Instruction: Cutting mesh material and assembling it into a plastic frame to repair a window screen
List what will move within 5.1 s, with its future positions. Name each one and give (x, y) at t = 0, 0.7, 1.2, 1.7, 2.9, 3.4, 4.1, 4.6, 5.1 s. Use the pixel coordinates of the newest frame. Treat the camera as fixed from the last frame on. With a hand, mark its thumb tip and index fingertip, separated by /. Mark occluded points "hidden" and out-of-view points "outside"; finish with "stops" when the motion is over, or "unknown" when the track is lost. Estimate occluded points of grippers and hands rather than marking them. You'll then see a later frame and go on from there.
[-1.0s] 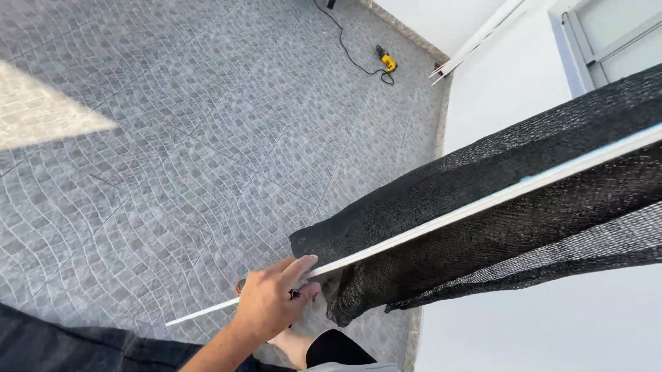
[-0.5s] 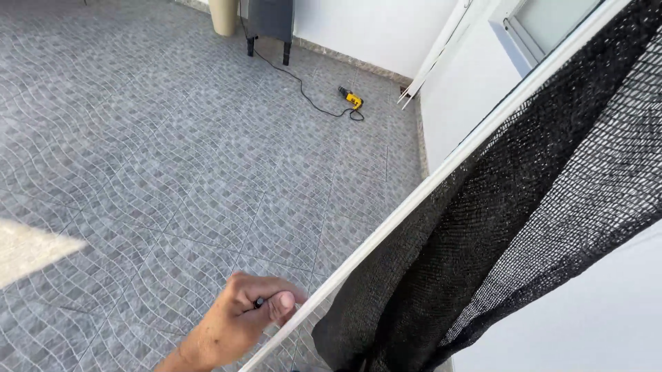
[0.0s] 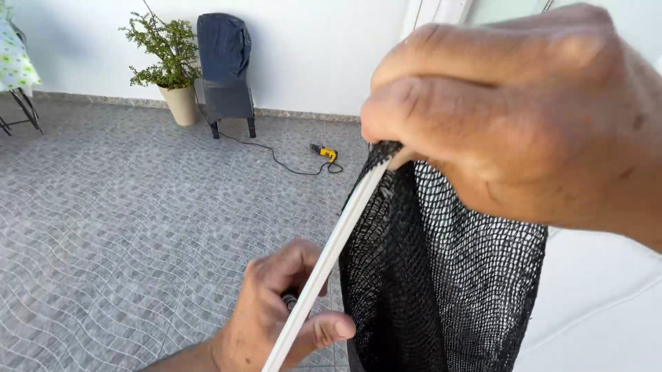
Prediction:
black mesh fabric: (440, 274) (370, 148) (401, 90) (395, 61) (399, 36) (406, 40) (406, 44) (400, 42) (393, 36)
white plastic frame strip with blue tape: (323, 267) (347, 135) (386, 82) (399, 63) (399, 41) (402, 46) (402, 46) (400, 47) (393, 29)
dark marker pen: (290, 302) (332, 135) (359, 88) (366, 57) (376, 33) (378, 38) (377, 46) (376, 42) hidden
left hand: (349, 330)/(321, 292) (354, 130)/(353, 137) (373, 83)/(369, 91) (380, 53)/(378, 62) (389, 34)/(385, 37) (392, 40)/(390, 42) (386, 52)/(389, 47) (393, 42)/(386, 46) (374, 53)/(374, 53)
right hand: (475, 131)/(467, 159) (377, 118)/(365, 110) (404, 63)/(403, 65) (414, 36)/(412, 41) (422, 28)/(420, 22) (435, 23)/(434, 21) (440, 24)/(433, 20) (426, 28)/(429, 25) (412, 13)/(412, 13)

